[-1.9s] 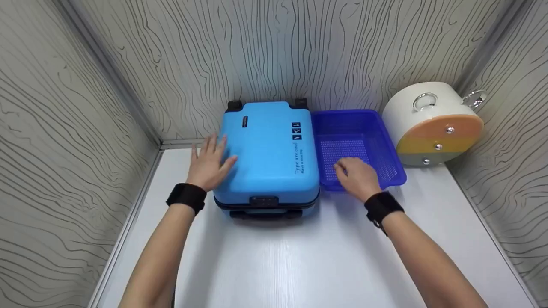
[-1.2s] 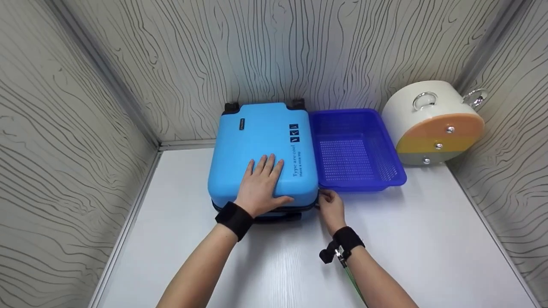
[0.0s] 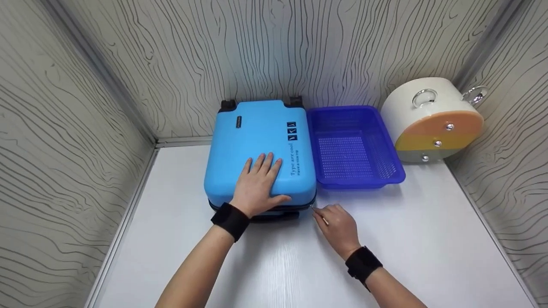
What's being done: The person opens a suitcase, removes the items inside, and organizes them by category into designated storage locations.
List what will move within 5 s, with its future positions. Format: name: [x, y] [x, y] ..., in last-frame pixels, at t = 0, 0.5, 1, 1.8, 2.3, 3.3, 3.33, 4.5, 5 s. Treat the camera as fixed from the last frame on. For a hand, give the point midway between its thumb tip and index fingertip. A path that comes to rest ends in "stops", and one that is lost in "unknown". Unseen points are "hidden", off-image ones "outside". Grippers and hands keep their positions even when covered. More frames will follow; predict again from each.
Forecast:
right hand: [320, 220] [289, 228] [255, 231] [291, 189] stops

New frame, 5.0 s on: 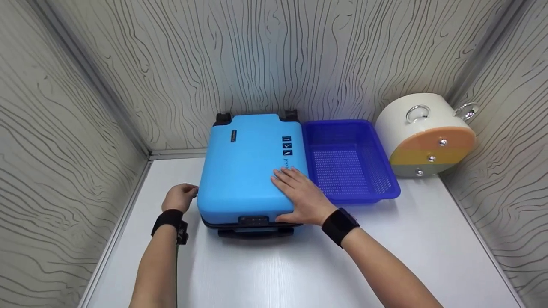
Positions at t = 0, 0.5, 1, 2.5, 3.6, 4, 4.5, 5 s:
light blue hard-shell suitcase: [254, 173] [254, 173] [256, 174] [246, 184] [235, 182] [239, 175] [243, 168] [246, 165]
left hand: [205, 196] [204, 182] [234, 191] [239, 221] [253, 227] [274, 207] [280, 196] [220, 186]

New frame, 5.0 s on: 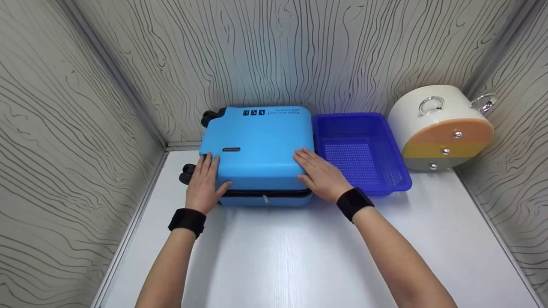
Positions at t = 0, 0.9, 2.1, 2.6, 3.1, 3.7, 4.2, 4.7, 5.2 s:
left hand: [231, 175] [261, 202] [269, 205] [244, 207] [218, 203] [207, 197] [205, 191] [183, 164] [247, 168]

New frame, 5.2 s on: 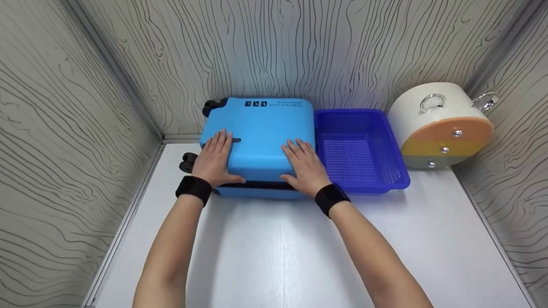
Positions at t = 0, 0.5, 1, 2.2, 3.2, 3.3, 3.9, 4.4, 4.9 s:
light blue hard-shell suitcase: [257, 147] [255, 149] [251, 153] [247, 160] [248, 159] [250, 159] [258, 154] [264, 153] [263, 153]
left hand: [245, 163] [244, 168] [243, 175] [214, 176] [228, 184] [232, 184] [264, 182] [278, 178] [298, 220]
right hand: [289, 167] [289, 169] [293, 168] [307, 156] [305, 164] [302, 164] [283, 170] [283, 175] unknown

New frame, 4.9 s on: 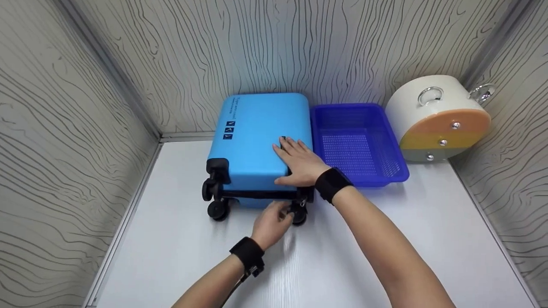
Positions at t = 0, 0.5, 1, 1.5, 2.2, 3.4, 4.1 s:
left hand: [299, 215] [312, 214] [302, 213] [280, 211] [245, 211] [211, 189] [209, 176]

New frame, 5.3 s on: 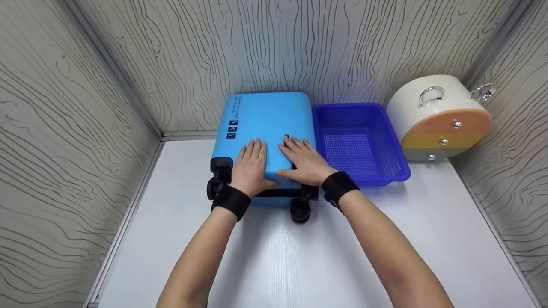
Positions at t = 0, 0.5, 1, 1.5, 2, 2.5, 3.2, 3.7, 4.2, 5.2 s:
light blue hard-shell suitcase: [265, 149] [265, 149] [264, 148] [263, 145] [260, 144] [256, 142] [234, 141] [222, 143] [216, 149] [220, 157]
right hand: [286, 164] [322, 157] [327, 159] [326, 150] [322, 140] [304, 194] [309, 201] stops

